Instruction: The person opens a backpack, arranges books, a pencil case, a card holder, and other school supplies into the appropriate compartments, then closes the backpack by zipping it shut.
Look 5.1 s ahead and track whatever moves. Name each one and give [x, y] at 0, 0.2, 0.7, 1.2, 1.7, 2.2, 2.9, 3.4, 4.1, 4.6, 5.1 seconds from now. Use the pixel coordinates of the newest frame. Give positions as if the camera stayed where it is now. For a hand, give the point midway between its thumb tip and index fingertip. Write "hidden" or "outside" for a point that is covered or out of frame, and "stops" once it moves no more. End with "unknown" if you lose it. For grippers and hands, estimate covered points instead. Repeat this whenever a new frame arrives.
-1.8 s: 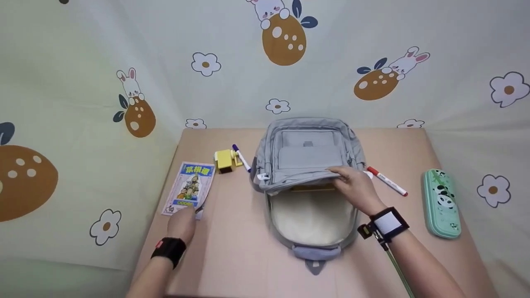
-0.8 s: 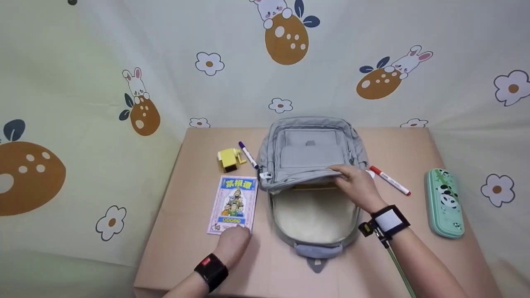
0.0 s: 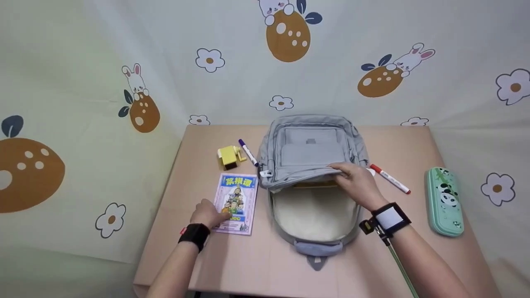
pink illustrated book: [234, 204] [234, 204] [234, 203] [228, 212] [279, 225] [315, 196] [317, 182] [317, 182] [316, 186] hidden hidden
left hand: [216, 215] [214, 215] [218, 217] [211, 223] [258, 232] [300, 208] [303, 199] [302, 192] [314, 215] [293, 189] [293, 211]
right hand: [328, 173] [328, 173] [327, 173] [329, 168] [328, 163] [327, 162] [327, 164] [327, 165] [328, 171] [327, 187] [327, 213]

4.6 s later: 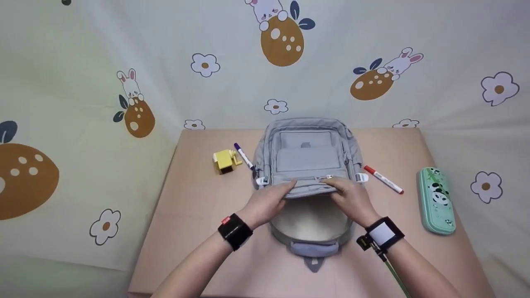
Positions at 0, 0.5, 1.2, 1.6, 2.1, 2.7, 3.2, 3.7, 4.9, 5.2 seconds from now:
left hand: [289, 191] [290, 213] [294, 232] [290, 232] [284, 235] [334, 209] [343, 204] [342, 202] [345, 215] [341, 213]
right hand: [323, 188] [323, 214] [321, 231] [357, 189] [359, 184] [354, 184] [355, 186] [362, 194] [362, 200] [363, 202]

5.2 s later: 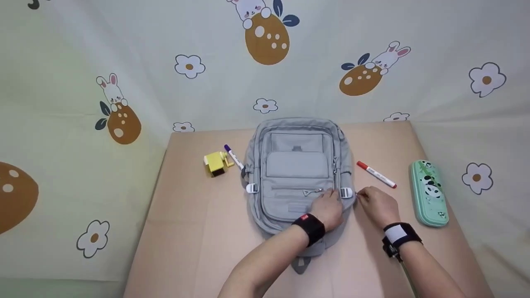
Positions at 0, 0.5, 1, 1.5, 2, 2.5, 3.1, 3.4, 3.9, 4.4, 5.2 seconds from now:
left hand: [335, 210] [334, 210] [336, 214] [324, 229] [323, 226] [324, 226] [322, 229] [310, 237] [309, 236] [311, 232] [302, 238]
right hand: [356, 198] [355, 208] [355, 212] [355, 212] [356, 216] [352, 223] [348, 228] [348, 226] [348, 229] [343, 234] [338, 240]

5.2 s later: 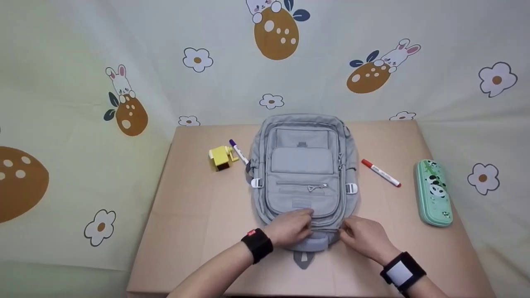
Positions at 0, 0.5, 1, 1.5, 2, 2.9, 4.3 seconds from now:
left hand: [306, 233] [299, 232] [298, 232] [298, 232] [291, 234] [279, 230] [279, 228]
right hand: [341, 236] [340, 236] [331, 238] [315, 240] [315, 239] [306, 238] [298, 241]

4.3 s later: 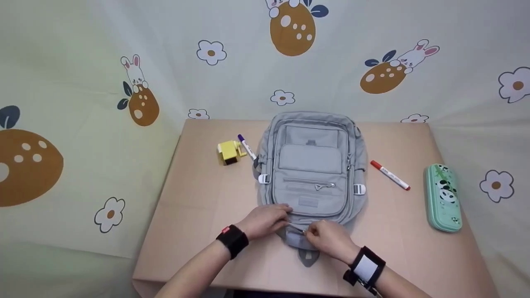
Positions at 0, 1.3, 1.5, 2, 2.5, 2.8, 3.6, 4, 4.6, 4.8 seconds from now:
left hand: [285, 225] [283, 230] [282, 231] [269, 226] [263, 223] [264, 224] [258, 216] stops
right hand: [304, 239] [292, 229] [290, 232] [291, 234] [287, 231] [277, 227] [277, 228] [277, 228] [269, 218] [269, 218]

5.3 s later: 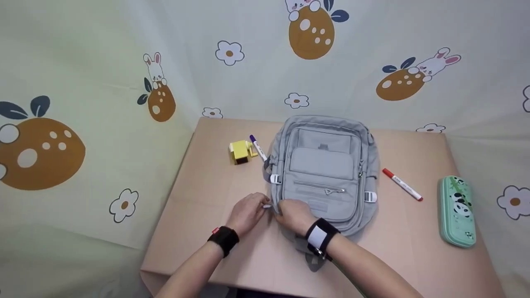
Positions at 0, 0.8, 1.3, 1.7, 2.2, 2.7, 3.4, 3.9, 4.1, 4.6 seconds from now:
left hand: [264, 206] [262, 195] [262, 196] [262, 192] [264, 178] [266, 175] [269, 174] [306, 179] [319, 182] [339, 210]
right hand: [278, 218] [279, 219] [272, 211] [276, 208] [277, 207] [276, 208] [279, 211] [340, 190] [356, 181] [358, 174]

